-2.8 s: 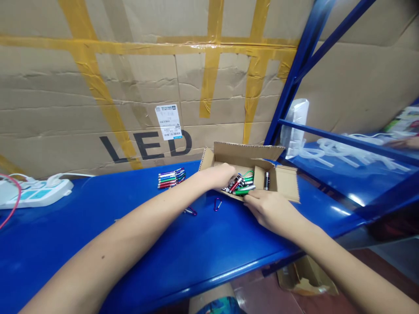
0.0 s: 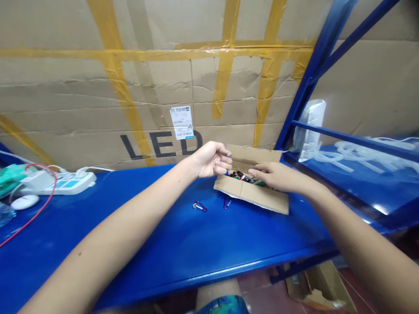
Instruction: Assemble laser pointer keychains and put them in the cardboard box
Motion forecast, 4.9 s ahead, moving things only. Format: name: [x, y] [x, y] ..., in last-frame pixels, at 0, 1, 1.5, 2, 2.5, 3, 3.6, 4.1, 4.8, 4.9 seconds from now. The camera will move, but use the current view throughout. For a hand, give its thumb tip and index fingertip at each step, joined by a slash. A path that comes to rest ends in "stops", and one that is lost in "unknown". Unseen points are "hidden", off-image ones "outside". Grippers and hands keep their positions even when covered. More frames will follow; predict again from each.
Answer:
small open cardboard box: [252, 179] [284, 171] stops
purple laser pointer barrel: hidden [153, 211] hidden hidden hidden [160, 202] [172, 198] [182, 195] [175, 202] [175, 202]
silver button battery: hidden hidden hidden hidden [178, 206] [178, 206] [178, 206] [182, 207] [177, 194] hidden
left hand: [231, 156]/[224, 154] [141, 166]/[124, 173] [169, 210]/[179, 211] [179, 208]/[183, 208] [162, 195]/[166, 201] [161, 203]/[163, 201] [175, 201]/[174, 196] [178, 216]/[184, 216] [172, 202]/[175, 204] [172, 202]/[175, 203]
right hand: [248, 170]/[253, 179] [260, 174]/[267, 174] [218, 174]/[222, 172] [193, 214]/[193, 211] [200, 207]/[194, 206] [197, 203]/[194, 206] [178, 203]/[184, 203] [191, 198]/[191, 197] [180, 203]/[174, 205] [179, 203]/[176, 206]

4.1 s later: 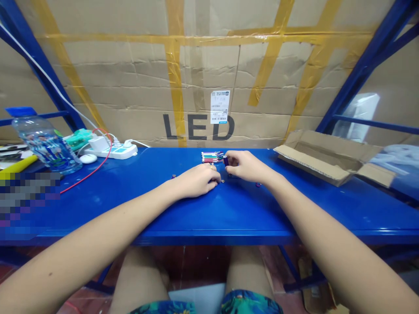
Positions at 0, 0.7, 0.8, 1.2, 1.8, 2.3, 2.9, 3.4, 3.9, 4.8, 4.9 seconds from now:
silver button battery: [217, 180] [219, 162] hidden hidden hidden hidden hidden hidden hidden hidden hidden
silver button battery: [212, 182] [212, 182] [212, 182] [212, 182] [212, 182] [213, 182] [213, 181] [217, 164] hidden hidden hidden
silver button battery: [223, 181] [223, 181] [223, 181] [223, 181] [223, 181] [223, 181] [223, 181] [223, 181] [223, 181] [219, 163] [219, 163]
left hand: [217, 182]/[221, 185] [220, 162]/[222, 165] [220, 162]/[221, 165] [218, 166]/[222, 167] [217, 165]/[217, 165] [211, 179]/[215, 181] [214, 185]/[215, 185] [215, 166]/[217, 166] [216, 171]/[218, 170] [218, 162]/[221, 164] [218, 163]/[222, 165]
right hand: [230, 168]/[231, 166] [222, 168]/[216, 170] [222, 168]/[217, 171] [223, 166]/[218, 168] [220, 167]/[216, 169] [227, 163]/[218, 162] [225, 169]/[220, 169] [223, 169]/[217, 170] [226, 165]/[222, 167] [222, 170]/[216, 170] [222, 170]/[215, 170]

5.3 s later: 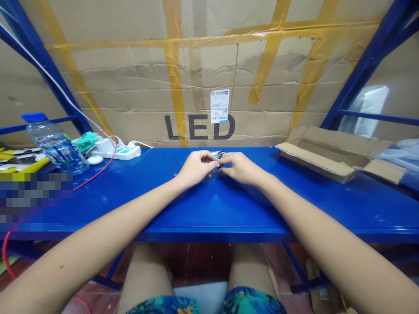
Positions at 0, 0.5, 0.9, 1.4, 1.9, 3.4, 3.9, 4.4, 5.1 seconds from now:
purple carabiner with end cap: [233, 173] [233, 173] [231, 171] [223, 162] stops
left hand: [218, 162]/[218, 163] [212, 155]/[214, 154] [215, 159]/[219, 154] [218, 163]/[220, 160] [219, 167]/[218, 163] [216, 164]/[216, 166] [216, 168]/[215, 168] stops
right hand: [221, 169]/[211, 172] [229, 166]/[225, 164] [231, 172]/[227, 175] [218, 156]/[221, 159] [221, 163]/[221, 163] [220, 162]/[226, 167] [222, 165]/[225, 171] stops

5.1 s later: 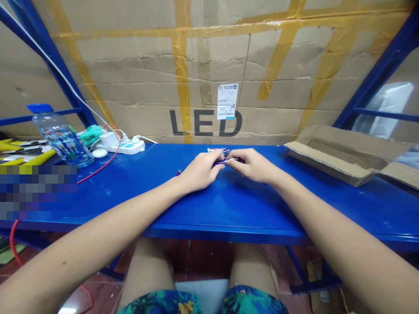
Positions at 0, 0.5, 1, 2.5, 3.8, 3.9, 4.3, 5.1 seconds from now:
left hand: [223, 165]/[221, 167] [222, 161]/[221, 168] [223, 161]/[222, 165] [220, 164]/[220, 166] [222, 161]/[221, 163] [222, 160]/[221, 163] [220, 156]/[220, 153] [201, 123]/[220, 136]
right hand: [228, 161]/[230, 168] [228, 161]/[229, 166] [227, 161]/[233, 168] [224, 162]/[232, 168] [226, 160]/[232, 166] [226, 159]/[233, 166] [229, 158]/[233, 164] [224, 161]/[219, 162]

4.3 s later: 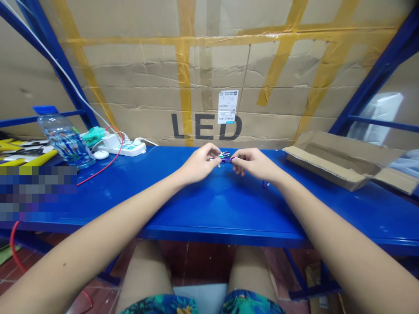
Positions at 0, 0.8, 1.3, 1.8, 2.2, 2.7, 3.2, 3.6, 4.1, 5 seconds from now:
purple laser pointer barrel: [224, 160] [222, 162] [222, 161] [231, 159] [232, 169] [236, 173] [237, 172] [233, 162] [222, 158] [221, 164]
left hand: [221, 160]/[221, 156] [203, 128]/[221, 140] [201, 128]/[223, 143] [224, 155]/[227, 155] [235, 171]/[233, 171] [240, 176]/[237, 177] [240, 176]/[243, 173] [232, 165]/[232, 165] [220, 156]/[218, 159] [222, 164]/[220, 172]
right hand: [229, 161]/[233, 167] [225, 164]/[219, 166] [224, 165]/[216, 163] [233, 160]/[234, 163] [237, 170]/[227, 169] [240, 172]/[233, 172] [240, 172]/[234, 174] [237, 163]/[230, 163] [226, 159]/[221, 159] [227, 163]/[228, 169]

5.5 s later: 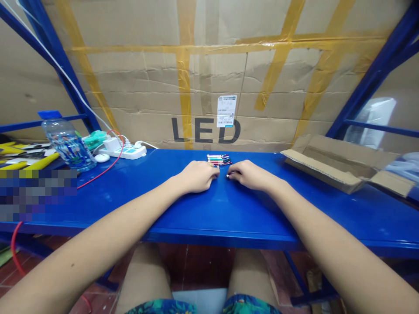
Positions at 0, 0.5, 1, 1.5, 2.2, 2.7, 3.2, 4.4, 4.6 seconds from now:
small open cardboard box: [339, 164] [339, 164] [339, 164] [339, 164] [339, 164] [336, 161] [322, 165] [280, 165] [278, 165]
purple laser pointer barrel: [216, 174] hidden hidden hidden [217, 164] [335, 146] [309, 175] [282, 200] [283, 198]
left hand: [213, 176]/[216, 178] [211, 174]/[215, 172] [207, 170]/[206, 173] [206, 171]/[205, 171] [216, 166]/[217, 166] [222, 158]/[224, 164] [229, 164]/[230, 170] [252, 161]/[256, 162] [248, 165]/[253, 166]
right hand: [230, 176]/[228, 180] [229, 178]/[226, 181] [230, 178]/[227, 180] [233, 181]/[227, 180] [221, 171]/[218, 165] [319, 152]/[329, 157] [321, 179]/[313, 180] [293, 187]/[281, 195] [294, 185]/[281, 192]

